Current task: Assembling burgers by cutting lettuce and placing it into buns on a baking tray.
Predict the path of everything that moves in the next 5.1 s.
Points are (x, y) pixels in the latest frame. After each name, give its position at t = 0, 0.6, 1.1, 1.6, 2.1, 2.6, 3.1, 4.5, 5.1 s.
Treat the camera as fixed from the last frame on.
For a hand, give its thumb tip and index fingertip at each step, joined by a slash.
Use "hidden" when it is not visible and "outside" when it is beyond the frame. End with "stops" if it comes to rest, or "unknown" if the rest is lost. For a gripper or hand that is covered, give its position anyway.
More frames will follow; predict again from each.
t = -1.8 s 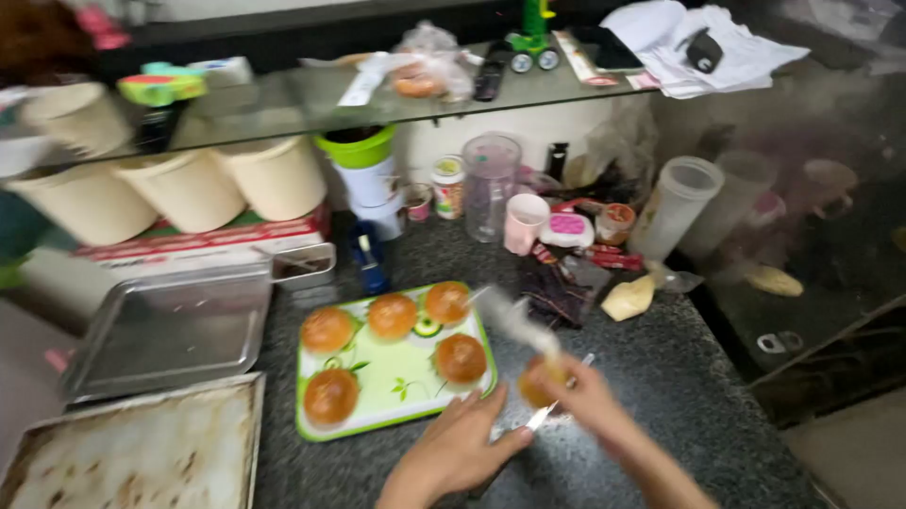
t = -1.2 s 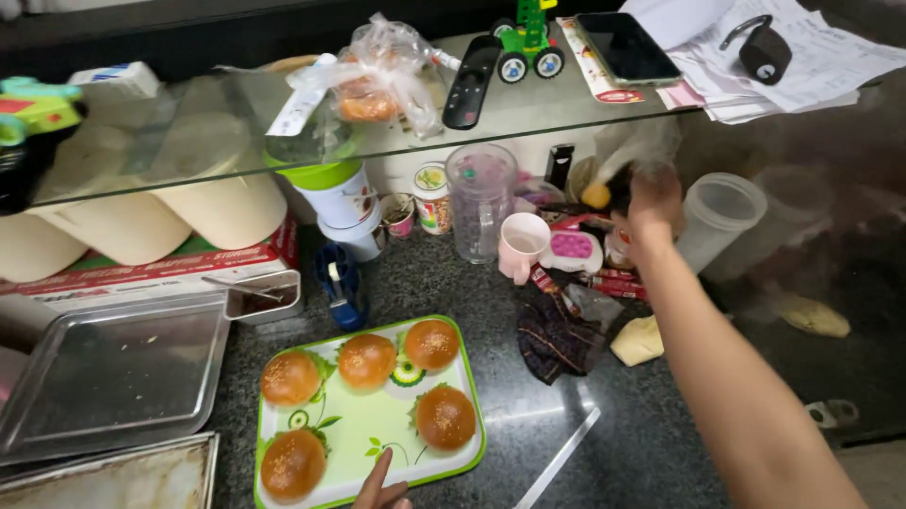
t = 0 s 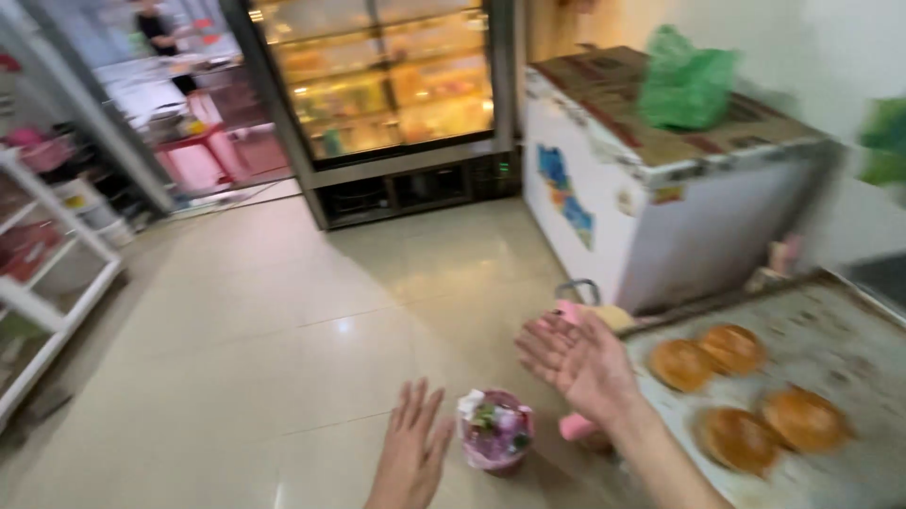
clear plastic bag of lettuce: hidden hidden hidden hidden hidden hidden hidden (475, 106) (476, 87)
sliding glass fridge door: (439, 71) (439, 71) (439, 71) (439, 71) (439, 71) (458, 23) (445, 26) (406, 98) (400, 39)
left hand: (452, 423)/(440, 393) (279, 271)/(281, 267) (248, 184)/(251, 189) (373, 96)/(376, 93) (440, 52)/(444, 49) (493, 29)/(493, 28) (478, 28)/(478, 29) (466, 110)/(465, 107) (442, 38)/(438, 35)
right hand: (584, 314)/(547, 316) (403, 202)/(392, 208) (399, 139)/(396, 143) (457, 100)/(455, 103) (467, 59)/(466, 64) (489, 41)/(489, 47) (497, 46)/(493, 54) (479, 110)/(483, 108) (481, 84)/(484, 81)

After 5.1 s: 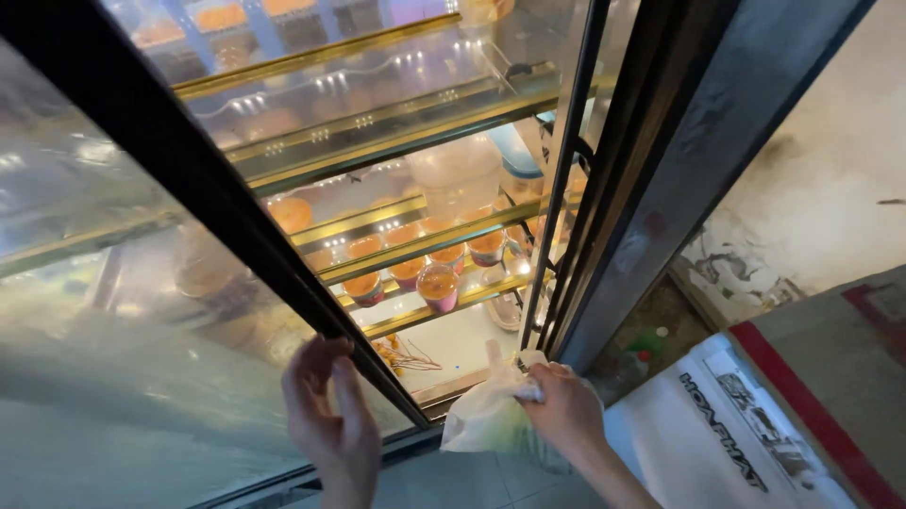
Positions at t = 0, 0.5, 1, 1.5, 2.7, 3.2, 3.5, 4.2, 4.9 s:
clear plastic bag of lettuce: (507, 421) (536, 411) (589, 487) outside hidden hidden hidden hidden hidden
sliding glass fridge door: (134, 325) (133, 263) (230, 214) (345, 229) hidden hidden hidden hidden hidden
left hand: (346, 366)/(325, 339) (299, 373)/(269, 330) (464, 304)/(473, 227) (557, 276)/(575, 204) unknown
right hand: (524, 402)/(532, 379) (556, 392)/(575, 380) (631, 468)/(653, 468) outside unknown

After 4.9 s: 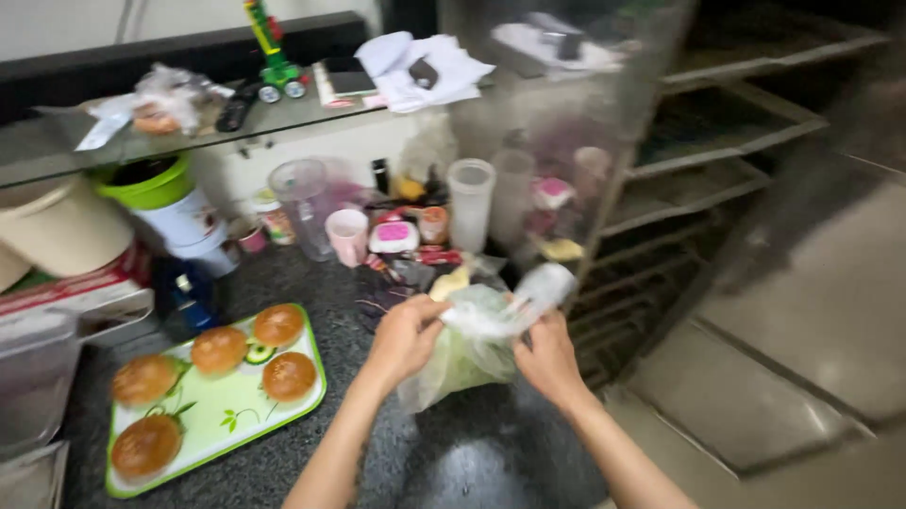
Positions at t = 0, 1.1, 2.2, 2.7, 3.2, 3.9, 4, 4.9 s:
clear plastic bag of lettuce: (471, 346) (441, 323) (426, 322) (435, 314) (437, 344) (430, 349) (428, 343) (429, 339)
left hand: (440, 327)/(453, 311) (449, 382)/(452, 376) (312, 313)/(314, 307) (411, 335)/(402, 347) (410, 374)/(380, 349) (371, 331)/(365, 339) (367, 352)/(367, 354) (414, 380)/(408, 361)
right hand: (512, 339)/(513, 311) (439, 224)/(435, 219) (496, 264)/(493, 236) (422, 321)/(416, 313) (491, 325)/(506, 332) (477, 308)/(468, 293) (485, 312)/(480, 296) (466, 307)/(459, 299)

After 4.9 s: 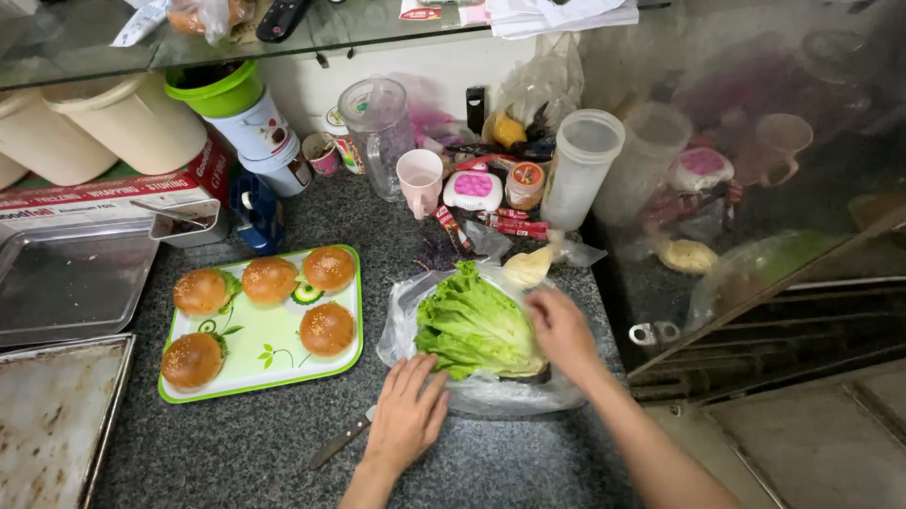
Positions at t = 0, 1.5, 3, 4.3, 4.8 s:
left hand: (446, 395)/(444, 371) (441, 411)/(442, 388) (263, 446)/(263, 421) (459, 312)/(455, 289) (488, 313)/(485, 295)
right hand: (534, 314)/(528, 302) (528, 309)/(518, 308) (430, 265)/(436, 245) (549, 365)/(559, 344) (544, 369)/(552, 353)

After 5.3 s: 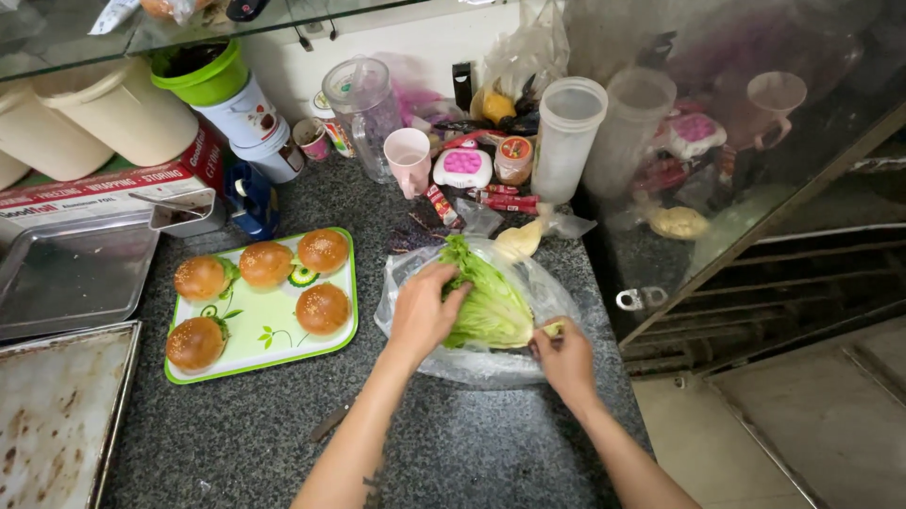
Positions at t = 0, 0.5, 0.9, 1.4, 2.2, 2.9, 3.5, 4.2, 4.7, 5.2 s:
large lettuce leaf: (493, 300) (578, 354) (524, 369) (350, 416) (280, 494) (396, 461) (186, 496) outside outside (159, 504)
long knife with dark handle: (333, 423) (333, 423) (333, 423) (333, 423) (333, 423) (344, 413) outside outside outside outside
left hand: (470, 288)/(463, 279) (582, 375)/(583, 374) (571, 493)/(574, 436) (388, 416)/(376, 401) (331, 483)/(332, 459) (302, 459)/(303, 449) outside outside outside outside
right hand: (530, 338)/(537, 333) (567, 341)/(564, 351) (546, 357)/(540, 346) (391, 379)/(392, 349) (355, 453)/(378, 439) (444, 435)/(444, 424) (252, 456)/(239, 417) (224, 487)/(214, 470) stops

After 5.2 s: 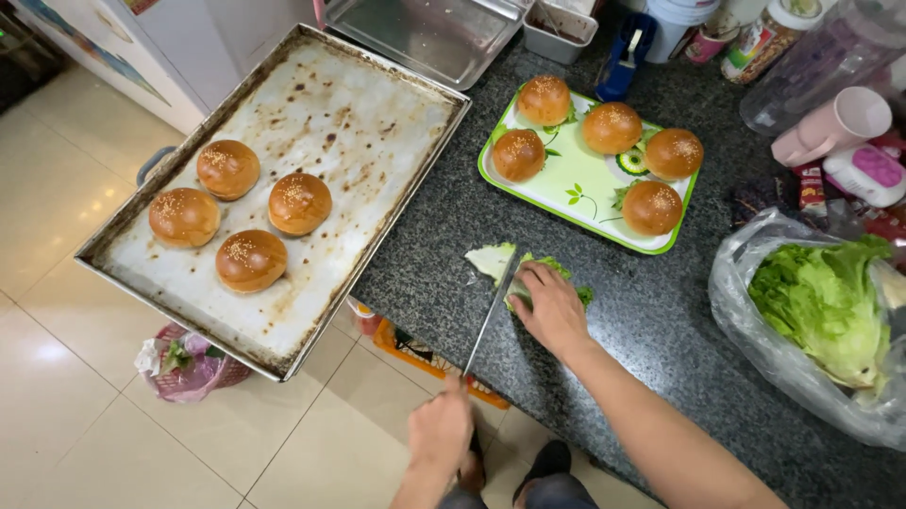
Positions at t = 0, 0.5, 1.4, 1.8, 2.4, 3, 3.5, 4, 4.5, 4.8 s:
large lettuce leaf: (538, 280) (539, 307) (560, 304) (544, 292) stops
long knife with dark handle: (488, 320) (459, 298) (569, 218) (564, 227) (517, 296) (522, 346) (525, 340) (524, 339) (524, 339) (529, 330)
left hand: (458, 397)/(452, 389) (436, 372)/(432, 366) (547, 296)/(532, 280) (526, 288)/(512, 278) (503, 361)/(489, 359) (500, 421)/(487, 420) (506, 401)/(492, 401) (503, 399)/(489, 400) (504, 397)/(491, 398) (513, 386)/(498, 388)
right hand: (516, 299)/(519, 278) (534, 301)/(549, 278) (565, 307)/(583, 279) (558, 297)/(554, 270) (557, 299)/(541, 262) stops

